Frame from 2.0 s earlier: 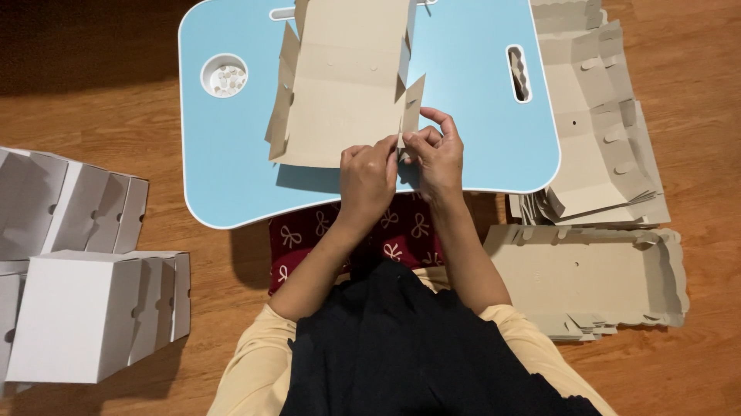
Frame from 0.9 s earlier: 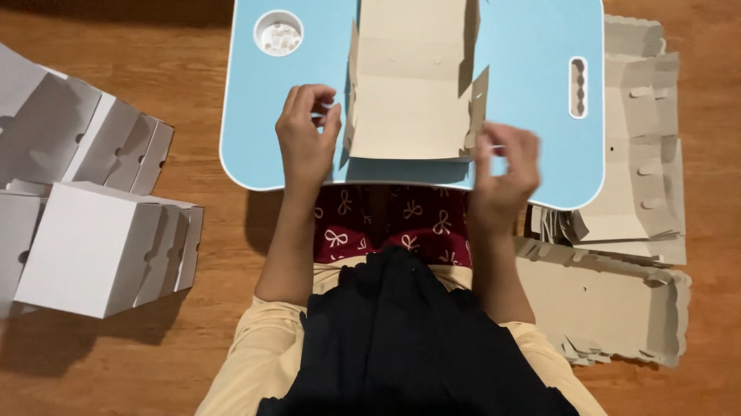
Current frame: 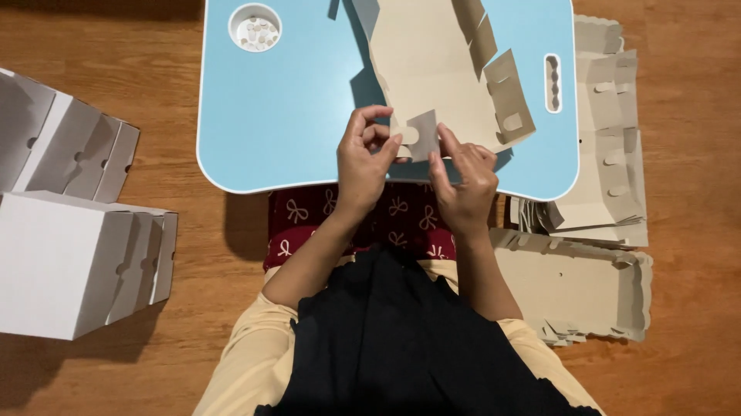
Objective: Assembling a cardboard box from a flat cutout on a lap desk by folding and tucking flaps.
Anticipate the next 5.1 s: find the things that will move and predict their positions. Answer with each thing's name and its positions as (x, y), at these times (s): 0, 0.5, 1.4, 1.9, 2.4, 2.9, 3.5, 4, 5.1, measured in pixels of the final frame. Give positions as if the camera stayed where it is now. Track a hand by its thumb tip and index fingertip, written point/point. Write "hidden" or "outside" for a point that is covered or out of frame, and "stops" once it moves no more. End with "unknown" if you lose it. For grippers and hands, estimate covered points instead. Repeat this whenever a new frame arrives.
foldable white and tan cardboard box: (434, 64) (436, 68) (430, 65) (424, 63) (421, 64) (417, 62) (416, 58) (413, 61) (423, 61)
left hand: (399, 136)/(391, 112) (413, 141)/(403, 116) (405, 141)/(395, 117) (397, 143)/(387, 121) (391, 143)/(381, 122) (394, 144)/(384, 122) (395, 149)/(384, 125) (390, 143)/(377, 119) (407, 137)/(390, 111)
right hand: (432, 153)/(441, 124) (436, 149)/(441, 127) (423, 148)/(424, 128) (414, 145)/(415, 128) (411, 148)/(410, 130) (409, 140)/(411, 126) (412, 135)/(413, 138) (411, 132)/(411, 134) (443, 126)/(436, 100)

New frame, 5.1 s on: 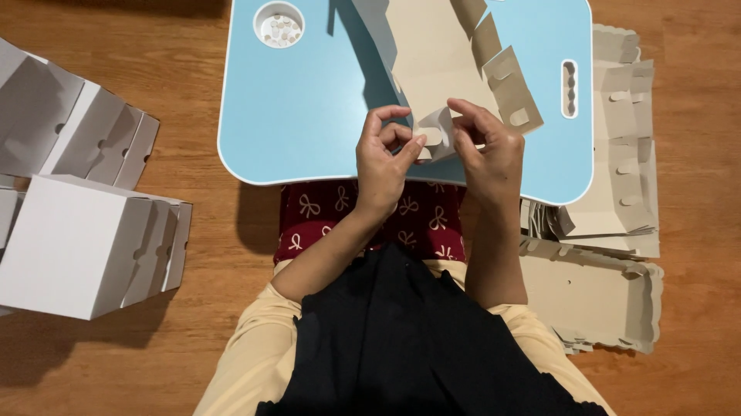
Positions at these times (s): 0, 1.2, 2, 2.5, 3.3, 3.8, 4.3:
foldable white and tan cardboard box: (442, 62) (423, 54) (424, 52) (425, 54) (431, 30) (423, 43) (421, 34)
left hand: (424, 136)/(408, 110) (396, 130)/(390, 119) (387, 124)/(389, 119) (379, 122)/(372, 78) outside (452, 60)/(465, 48) (456, 31)/(460, 36)
right hand: (459, 128)/(453, 101) (416, 120)/(407, 101) (401, 143)/(392, 141) (513, 81)/(514, 72) (511, 65)/(524, 88) (503, 66)/(501, 75) (501, 65)/(498, 73)

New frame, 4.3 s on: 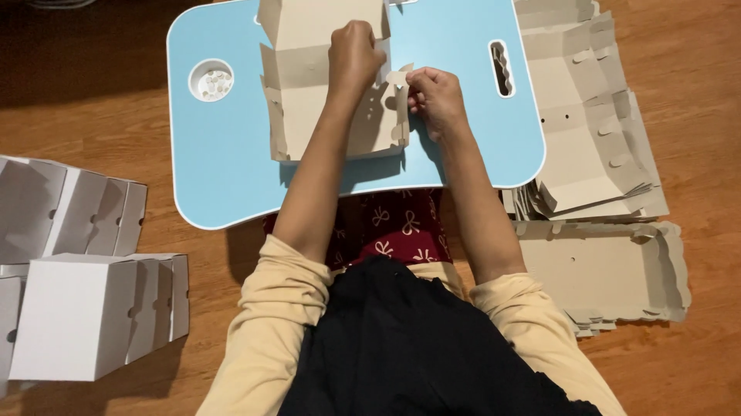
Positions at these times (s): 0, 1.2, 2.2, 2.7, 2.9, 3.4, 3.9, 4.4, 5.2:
foldable white and tan cardboard box: (326, 67) (332, 76) (322, 86) (327, 87) (322, 89) (325, 95) stops
left hand: (366, 53)/(368, 57) (380, 88)/(380, 93) (247, 116)/(254, 131) (262, 129)/(256, 144) (261, 127)/(254, 144) (273, 132)/(265, 148) (279, 130)/(268, 149) (287, 131)/(286, 139) (250, 117)/(255, 121)
right hand: (408, 76)/(406, 85) (397, 75)/(403, 85) (338, 39)/(328, 34) (283, 86)/(282, 97) (296, 110)/(283, 109) (300, 129)/(285, 127) (297, 130)/(287, 127) (298, 136)/(287, 128) (314, 122)/(299, 114)

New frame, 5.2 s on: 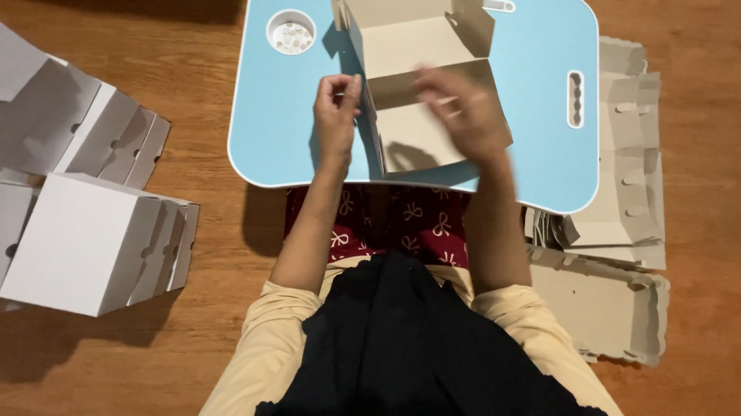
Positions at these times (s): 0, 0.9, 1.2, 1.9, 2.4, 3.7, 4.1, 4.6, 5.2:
foldable white and tan cardboard box: (426, 79) (426, 79) (427, 79) (458, 53) (470, 51) (423, 53) (418, 49) (422, 42) (422, 36)
left hand: (357, 79)/(355, 84) (350, 46)/(330, 24) outside (382, 41)/outside (521, 92)/(524, 62) (502, 42)/(512, 32) (499, 39)/(503, 26) (495, 32)/(504, 16) (489, 36)/(500, 21)
right hand: (425, 101)/(415, 88) (552, 38)/(526, 37) outside (523, 28)/outside (523, 47)/outside (549, 34)/(543, 17) (532, 33)/(544, 22) (521, 33)/(549, 10) (520, 33)/(547, 14)

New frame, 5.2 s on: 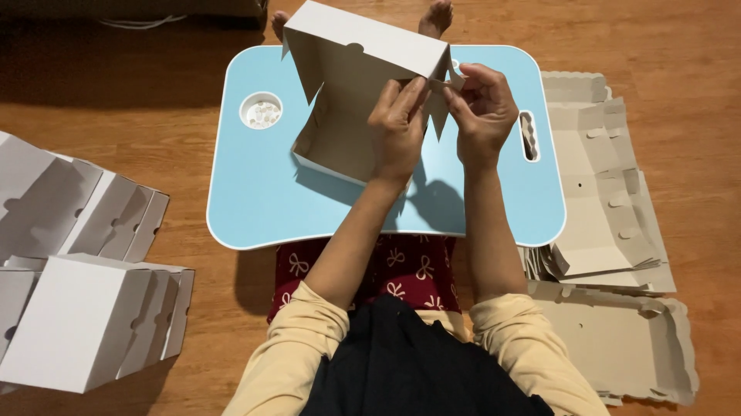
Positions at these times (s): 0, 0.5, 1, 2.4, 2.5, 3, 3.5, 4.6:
foldable white and tan cardboard box: (365, 98) (367, 97) (371, 97) (365, 99) (367, 100) (388, 103) (428, 129) (416, 131)
left hand: (423, 91)/(427, 79) (424, 94)/(426, 77) (420, 100)/(426, 80) (430, 102)/(431, 90) (430, 105)/(436, 91) (447, 133)/(470, 95) (385, 147)/(332, 94) (354, 158)/(366, 133)
right hand: (445, 87)/(463, 69) (445, 87)/(462, 68) (443, 92)/(458, 73) (441, 98)/(441, 98) (437, 100)/(439, 92) (466, 98)/(476, 80) (503, 91)/(505, 75) (401, 132)/(399, 133)

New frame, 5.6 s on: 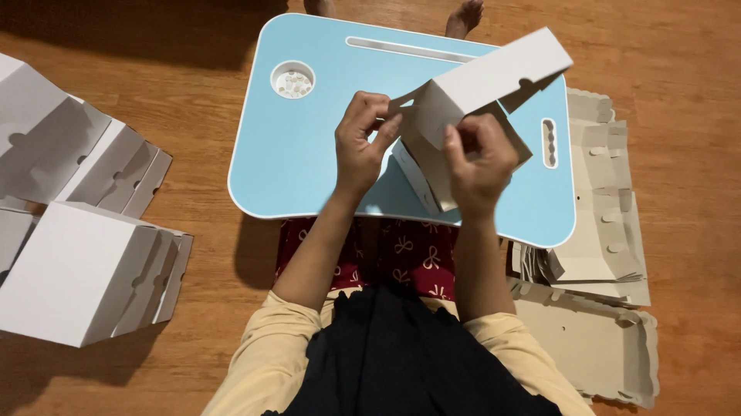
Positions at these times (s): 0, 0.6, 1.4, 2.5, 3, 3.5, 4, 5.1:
foldable white and tan cardboard box: (472, 118) (484, 126) (484, 129) (454, 124) (452, 101) (447, 102) (446, 103) (441, 123)
left hand: (398, 113)/(402, 115) (429, 130)/(430, 128) (419, 130)/(426, 118) (384, 107)/(392, 80) (382, 87)/(389, 78) (381, 84)/(383, 68) (378, 84)/(385, 66) (376, 98)/(384, 77)
right hand: (455, 126)/(452, 128) (442, 142)/(438, 143) (439, 138)/(441, 130) (499, 143)/(507, 116) (506, 122)/(504, 103) (498, 122)/(496, 111) (502, 117)/(500, 103) (485, 129)/(507, 92)

